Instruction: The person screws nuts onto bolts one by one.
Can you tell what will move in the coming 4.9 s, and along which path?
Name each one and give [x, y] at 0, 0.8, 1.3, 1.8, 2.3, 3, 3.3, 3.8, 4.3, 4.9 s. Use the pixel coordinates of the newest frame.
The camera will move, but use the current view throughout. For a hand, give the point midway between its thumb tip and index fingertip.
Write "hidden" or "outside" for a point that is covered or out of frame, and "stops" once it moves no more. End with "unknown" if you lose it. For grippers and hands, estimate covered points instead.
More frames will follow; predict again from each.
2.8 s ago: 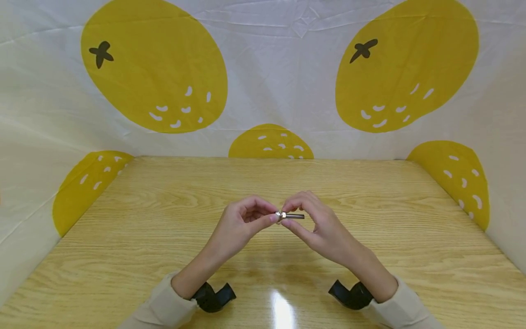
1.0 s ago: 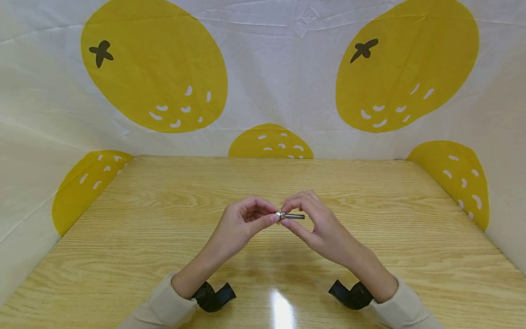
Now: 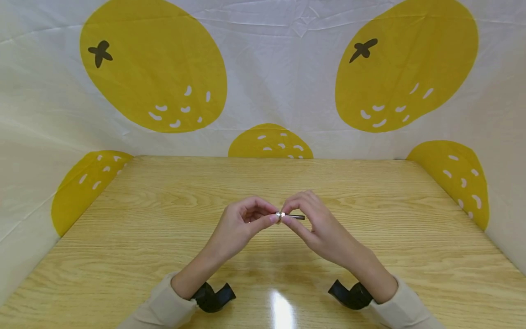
long silver bolt: [291, 217] [290, 215] [291, 217] [291, 217] [281, 209] [260, 200] [258, 204] [254, 212] [257, 217] [257, 217]
silver hex nut: [283, 215] [283, 214] [283, 215] [283, 215] [274, 208] [254, 199] [252, 203] [249, 212] [252, 219] hidden
left hand: [277, 218] [277, 218] [277, 219] [278, 219] [269, 210] [251, 200] [250, 203] [244, 210] [244, 210] [251, 233]
right hand: [282, 221] [280, 221] [281, 224] [282, 222] [285, 211] [298, 212] stops

